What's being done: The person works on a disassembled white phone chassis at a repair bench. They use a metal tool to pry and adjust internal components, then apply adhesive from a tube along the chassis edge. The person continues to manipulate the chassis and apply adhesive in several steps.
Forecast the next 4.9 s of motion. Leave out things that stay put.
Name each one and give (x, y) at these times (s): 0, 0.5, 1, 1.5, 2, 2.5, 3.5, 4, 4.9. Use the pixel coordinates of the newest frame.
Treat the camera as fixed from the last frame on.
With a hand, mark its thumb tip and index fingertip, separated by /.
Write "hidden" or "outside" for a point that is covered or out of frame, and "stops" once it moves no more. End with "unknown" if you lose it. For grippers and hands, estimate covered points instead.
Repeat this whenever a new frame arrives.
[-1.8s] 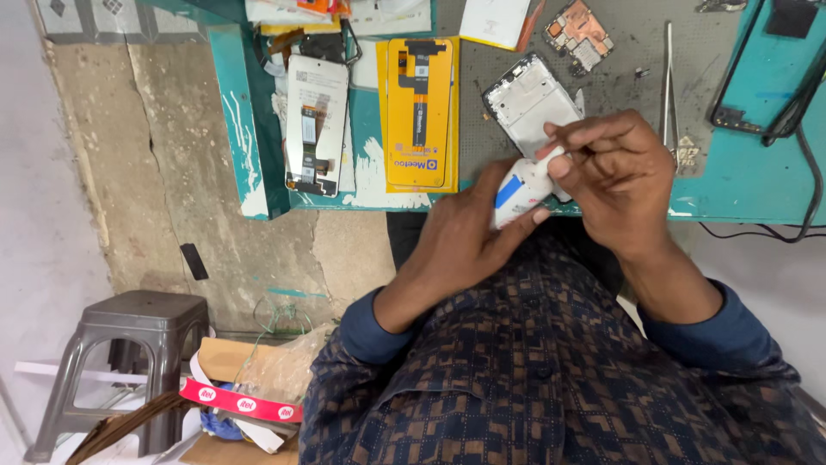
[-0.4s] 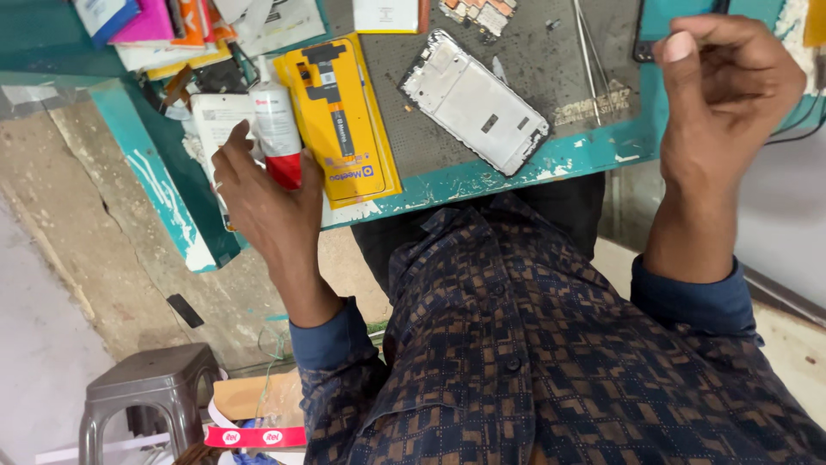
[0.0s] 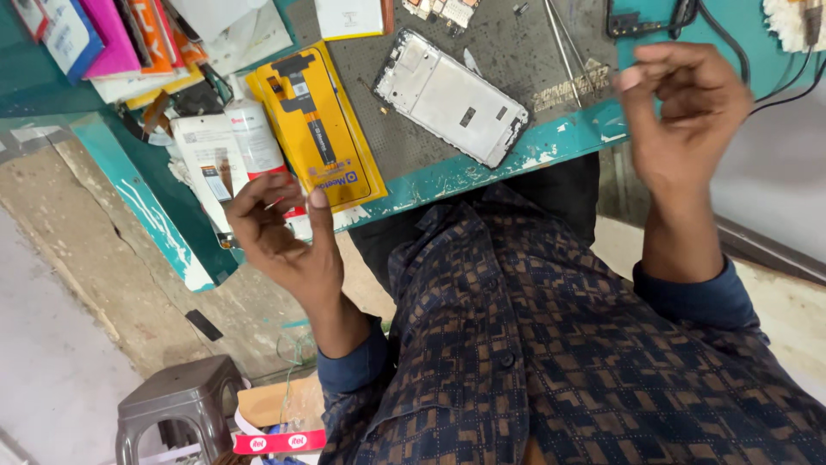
white phone chassis: (450, 98) (450, 98) (446, 93) (275, 141) (302, 139) (289, 129) (333, 128) (344, 125) (352, 127)
small round metal component: hidden hidden hidden (424, 51) (426, 50) (449, 55) (507, 68) (487, 182) (475, 186)
left hand: (318, 189)/(267, 179) (375, 190)/(354, 174) (436, 160)/(393, 120) (302, 163)/(263, 135) (357, 176)/(279, 131) (350, 179)/(280, 130) (407, 170)/(316, 115) (421, 165)/(326, 118) (427, 167)/(338, 119)
right hand: (629, 71)/(644, 58) (485, 176)/(540, 80) (477, 166)/(542, 106) (538, 49)/(552, 31) (441, 57)/(441, 49) (473, 24)/(464, 30) (527, 51)/(525, 32) (514, 177)/(527, 163) (528, 195)/(508, 191)

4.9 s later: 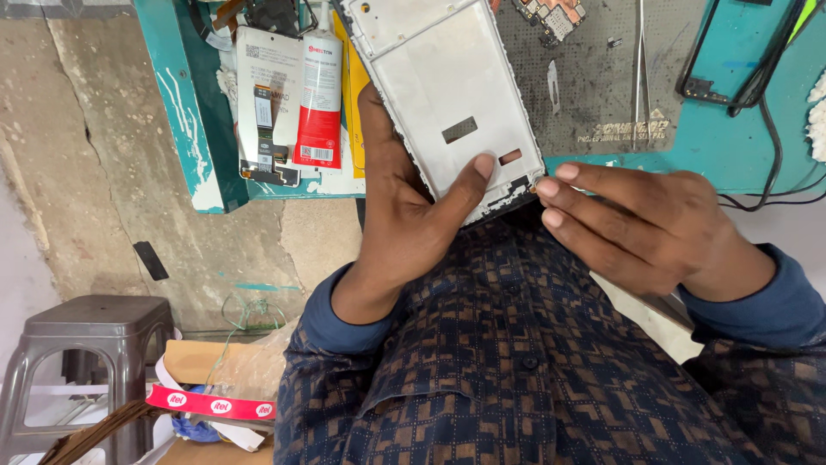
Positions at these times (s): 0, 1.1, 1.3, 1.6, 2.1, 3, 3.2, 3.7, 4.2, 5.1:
white phone chassis: (441, 93) (422, 93) (421, 91) (414, 84) (363, 102) (410, 143) (407, 149) (406, 154) (403, 148) (402, 147)
metal tweezers: (640, 75) (640, 75) (640, 75) (640, 75) (640, 61) (741, 215) (720, 235) (705, 229) (687, 214) (693, 210)
small round metal component: (533, 189) hidden hidden (519, 161) (483, 165) (552, 150) (552, 154) (550, 154) (545, 147) (545, 147)
left hand: (487, 159)/(417, 85) (480, 162)/(391, 90) (476, 162)/(388, 89) (460, 157)/(365, 83) (421, 169)/(372, 120) (493, 196)/(444, 129) (490, 201)/(438, 136) (488, 206)/(431, 139) (485, 200)/(425, 134) (487, 197)/(423, 132)
right hand: (562, 217)/(549, 206) (552, 173)/(539, 175) (543, 172)/(529, 173) (648, 92)/(597, 97) (638, 115)/(641, 88) (626, 186)/(696, 182) (589, 191)/(641, 196) (581, 186)/(634, 190) (574, 182)/(646, 185) (571, 180)/(639, 179)

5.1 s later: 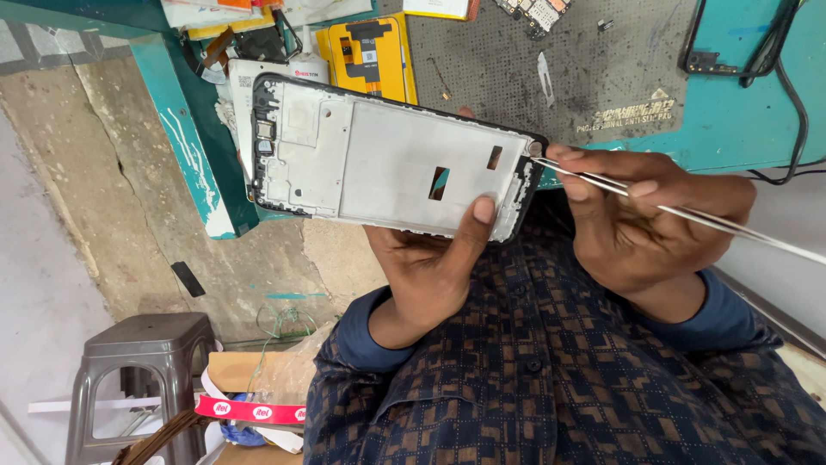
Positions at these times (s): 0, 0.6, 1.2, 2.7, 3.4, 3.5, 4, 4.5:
white phone chassis: (395, 159) (396, 156) (396, 155) (423, 154) (480, 137) (494, 154) (501, 227) (519, 234)
metal tweezers: (680, 212) (677, 212) (680, 215) (645, 114) (674, 81) (683, 76) (586, 144) (720, 34)
left hand: (486, 200)/(415, 141) (486, 200)/(419, 141) (485, 201)/(410, 143) (502, 207)/(451, 147) (321, 197)/(374, 89) (284, 155)/(387, 53) (516, 141)/(527, 175) (502, 156)/(498, 197)
right hand: (572, 174)/(641, 169) (575, 174)/(643, 171) (575, 178)/(647, 174) (562, 167)/(563, 182) (596, 130)/(609, 165) (608, 127)/(626, 162) (568, 180)/(548, 171) (750, 24)/(719, 12)

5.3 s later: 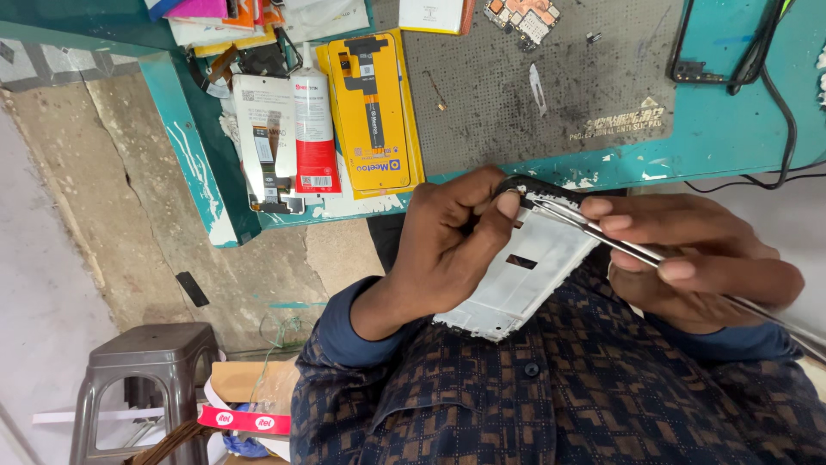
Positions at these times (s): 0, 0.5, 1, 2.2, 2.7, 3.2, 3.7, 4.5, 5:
metal tweezers: (671, 267) (666, 269) (662, 250) (694, 160) (667, 242) (660, 245) (658, 235) (658, 237) (659, 229)
right hand: (605, 273)/(664, 255) (606, 276)/(646, 258) (609, 243)/(652, 222) (682, 166)/(706, 142) (618, 236)/(673, 220) (605, 240)/(649, 220) (607, 224)/(655, 206) (601, 224)/(651, 205) (600, 222)/(642, 203)

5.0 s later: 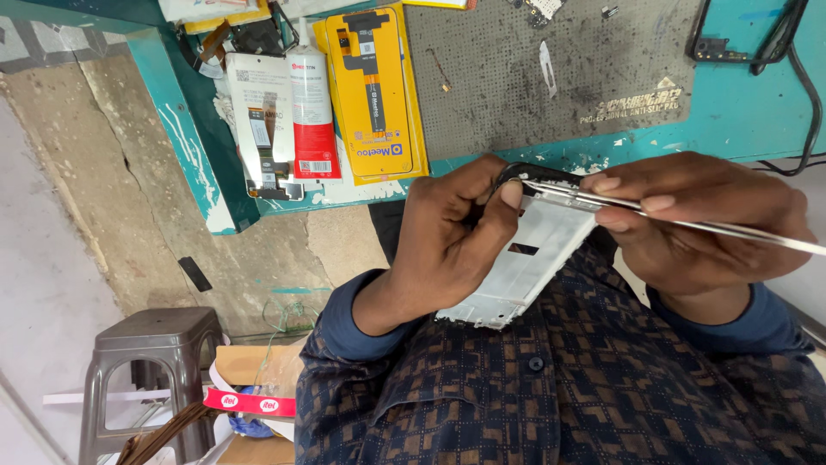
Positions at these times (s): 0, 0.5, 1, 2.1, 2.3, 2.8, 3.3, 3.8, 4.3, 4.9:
white phone chassis: (521, 248) (520, 248) (521, 251) (551, 301) (562, 302) (560, 278) (622, 274) (593, 269) (592, 270) (505, 187)
metal tweezers: (674, 218) (676, 222) (678, 227) (662, 313) (654, 329) (743, 242) (740, 251) (755, 259) (738, 261) outside
left hand: (521, 188)/(512, 213) (521, 189)/(515, 211) (519, 194)/(510, 217) (535, 272)/(529, 273) (540, 293)/(546, 284) (575, 189)/(556, 228) (600, 206)/(565, 238) (581, 188)/(569, 227) (583, 201)/(553, 242) (499, 67)/(492, 111)
right hand: (611, 210)/(656, 190) (617, 210)/(660, 191) (616, 216)/(671, 195) (632, 338)/(690, 316) (643, 355)/(704, 347) (680, 216)/(748, 214) (738, 258)/(793, 246) (719, 260)/(789, 243) (706, 269)/(771, 250) (778, 111)/outside

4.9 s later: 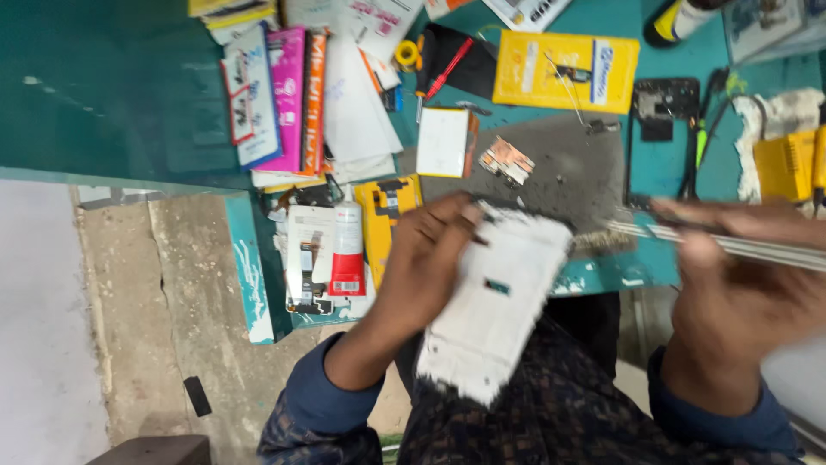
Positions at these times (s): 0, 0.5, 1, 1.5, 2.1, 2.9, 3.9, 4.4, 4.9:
white phone chassis: (496, 300) (502, 245) (485, 251) (488, 257) (558, 243) (554, 220) (498, 227) (490, 219) (490, 219)
metal tweezers: (729, 243) (597, 174) (589, 188) stops
thin wire with gold tip: (444, 219) (444, 219) (444, 219) (444, 219) (444, 219) hidden (456, 258) (493, 282) (513, 287)
left hand: (483, 215)/(481, 243) (477, 222)/(486, 195) (503, 232)/(496, 155) (395, 262)/(362, 231) (438, 258)/(428, 244) (437, 226)/(433, 227) (449, 258)/(446, 255) (484, 285)/(483, 279) (490, 294)/(500, 283)
right hand: (686, 243)/(719, 232) (589, 206)/(606, 177) (554, 240)/(546, 213) (546, 284)/(553, 251) (617, 266)/(627, 240) (603, 262)/(636, 229) (555, 250)/(572, 224) (549, 255)/(539, 251) (546, 268)/(549, 279)

